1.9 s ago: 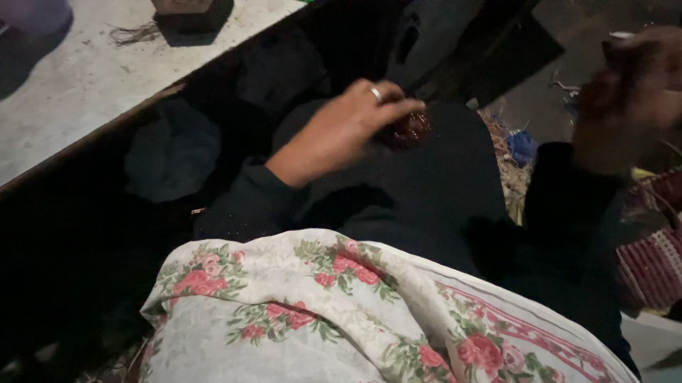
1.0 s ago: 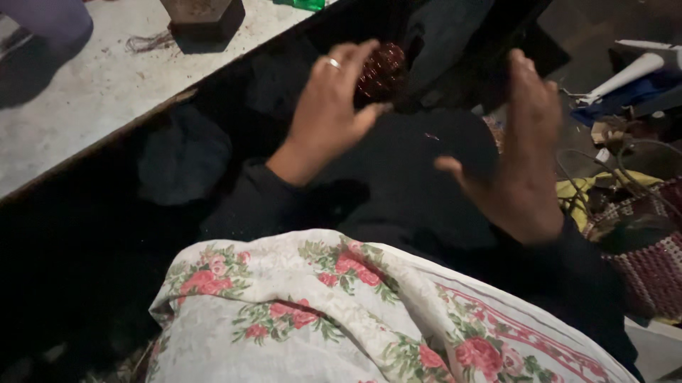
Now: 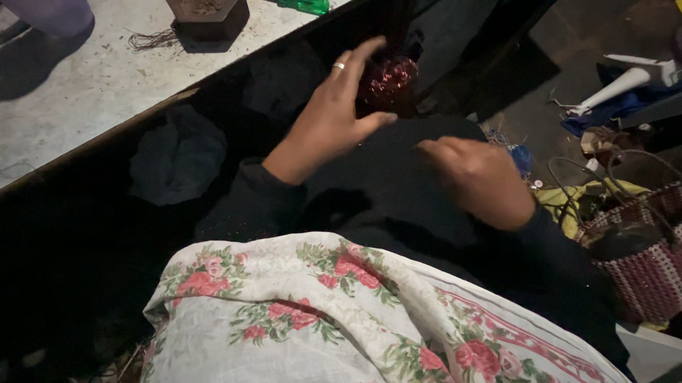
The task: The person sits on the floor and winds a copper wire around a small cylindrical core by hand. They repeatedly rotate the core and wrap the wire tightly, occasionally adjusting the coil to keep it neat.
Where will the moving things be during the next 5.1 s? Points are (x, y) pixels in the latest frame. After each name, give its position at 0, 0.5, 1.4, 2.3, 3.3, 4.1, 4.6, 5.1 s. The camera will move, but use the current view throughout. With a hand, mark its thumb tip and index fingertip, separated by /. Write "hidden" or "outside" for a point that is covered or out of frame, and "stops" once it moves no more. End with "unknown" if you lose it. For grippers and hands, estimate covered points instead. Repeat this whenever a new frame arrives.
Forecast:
copper wire coil: (388, 81) (426, 156) (351, 47) (388, 62) (362, 102) (317, 48) (362, 107) (384, 141)
left hand: (396, 121)/(383, 43) (407, 189)/(444, 125) (359, 75)/(344, 30) (402, 108)/(377, 41) (355, 120)/(363, 77) (276, 57)/(311, 37) (351, 111)/(368, 91) (382, 174)/(395, 116)
right hand: (434, 164)/(421, 146) (458, 138)/(460, 128) (477, 181)/(467, 157) (427, 132)/(422, 129) (440, 115)/(451, 114) (369, 179)/(344, 163) (439, 98)/(435, 90) (422, 157)/(416, 139)

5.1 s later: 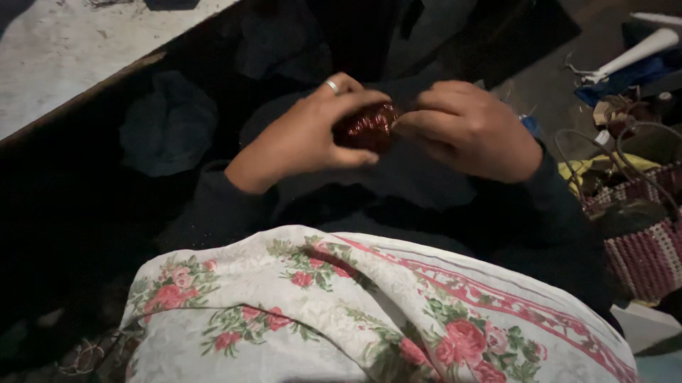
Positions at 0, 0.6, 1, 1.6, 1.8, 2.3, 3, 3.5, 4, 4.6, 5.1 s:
copper wire coil: (371, 126) (385, 133) (334, 49) (272, 11) (294, 21) (352, 127) (372, 126) (346, 76) (281, 31) (248, 17) (308, 99)
left hand: (370, 161)/(382, 98) (371, 172)/(395, 102) (324, 106)/(302, 17) (258, 36)/outside (315, 61)/outside (353, 162)/(371, 103) (354, 151)/(376, 104) (300, 103)/(347, 67) (244, 71)/(260, 6) (289, 67)/outside (329, 137)/(311, 61)
right hand: (413, 142)/(406, 122) (411, 102)/(410, 87) (384, 111)/(362, 109) (366, 148)/(348, 126) (392, 131)/(377, 110) (399, 126)/(397, 112) (403, 96)/(391, 85) (341, 130)/(327, 124) (435, 82)/(414, 76) (359, 161)/(343, 145) (380, 141)/(376, 132)

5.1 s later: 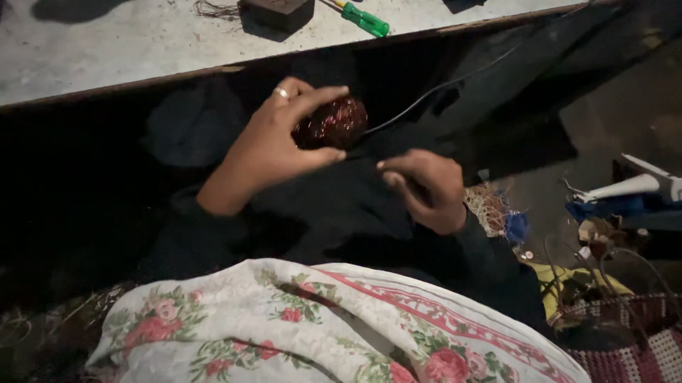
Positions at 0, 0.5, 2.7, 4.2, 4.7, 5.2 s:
copper wire coil: (332, 123) (351, 163) hidden (339, 154) (336, 149) (301, 136)
left hand: (340, 161)/(345, 94) (343, 187)/(364, 142) unknown
right hand: (383, 177)/(382, 168) (397, 142)/(393, 133) (364, 154)/(357, 96) (349, 177)/(340, 130) (349, 163)/(347, 119) (362, 140)/(366, 106)

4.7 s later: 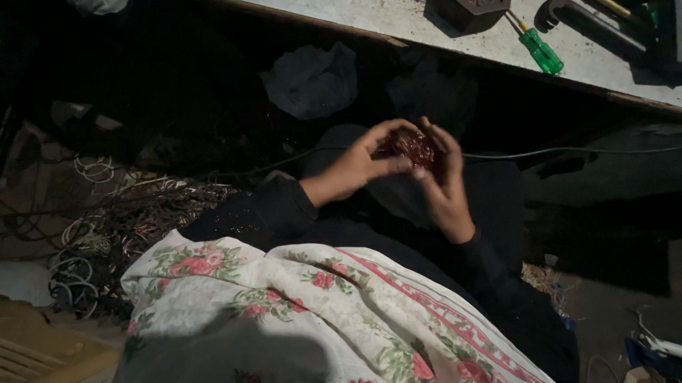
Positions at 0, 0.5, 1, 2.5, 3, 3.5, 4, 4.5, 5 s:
copper wire coil: (413, 151) (388, 123) (377, 99) (395, 139) (319, 60) (399, 187) (371, 127) (392, 113) (391, 184)
left hand: (404, 163)/(410, 125) (372, 118)/(383, 98) (381, 123)/(371, 73) (358, 138)/(386, 119) (299, 60)/(309, 51) (376, 186)/(397, 159) (367, 148)/(374, 108) (373, 129)/(382, 91) (375, 186)/(397, 158)
right hand: (418, 169)/(438, 129) (443, 154)/(465, 125) (384, 177)/(379, 168) (356, 186)/(356, 175) (392, 191)/(384, 168) (433, 153)/(427, 145) (388, 189)/(387, 172) (380, 174)/(374, 165) (420, 177)/(430, 167)

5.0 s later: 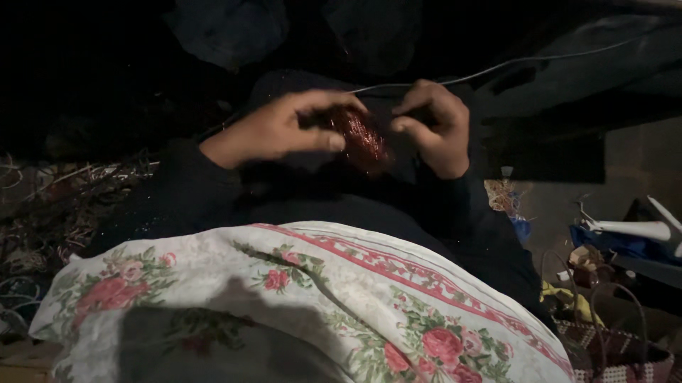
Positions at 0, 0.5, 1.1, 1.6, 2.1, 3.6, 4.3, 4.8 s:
copper wire coil: (360, 138) (317, 37) (362, 109) (361, 134) outside (401, 49) (386, 40) (416, 152)
left hand: (343, 144)/(362, 108) (312, 65)/(295, 13) (359, 133)/(369, 82) (346, 141)/(367, 98) outside (402, 87)/(375, 4) (401, 87)/(380, 0) (398, 181)/(440, 124)
right hand: (391, 125)/(401, 112) (347, 141)/(340, 120) (376, 131)/(380, 102) (388, 142)/(390, 90) (429, 73)/(423, 69) (460, 103)/(474, 73) (392, 128)/(390, 100) (450, 145)/(460, 124)

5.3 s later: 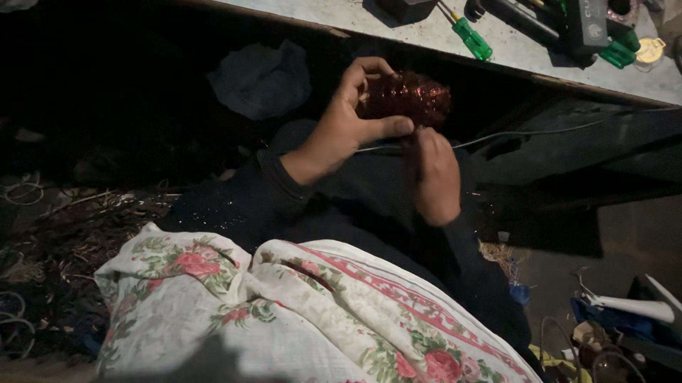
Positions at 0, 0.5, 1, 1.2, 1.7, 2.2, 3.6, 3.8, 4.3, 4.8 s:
copper wire coil: (407, 102) (434, 124) (432, 129) (420, 94) (296, 8) (410, 136) (426, 190) (440, 152) (416, 80) (405, 151)
left hand: (408, 128)/(395, 71) (421, 152)/(428, 128) (425, 160)/(436, 102) (409, 126)/(417, 75) (309, 16)/outside (396, 166)/(432, 114) (401, 204)/(448, 155) (416, 185)/(448, 119) (395, 105)/(400, 44) (387, 172)/(422, 129)
right hand: (413, 154)/(418, 132) (451, 149)/(427, 127) (443, 159)/(433, 128) (427, 160)/(451, 125) (465, 154)/(434, 143) (539, 168)/(537, 159) (470, 145)/(466, 134) (437, 147)/(432, 131) (411, 156)/(403, 129) (432, 155)/(434, 142)

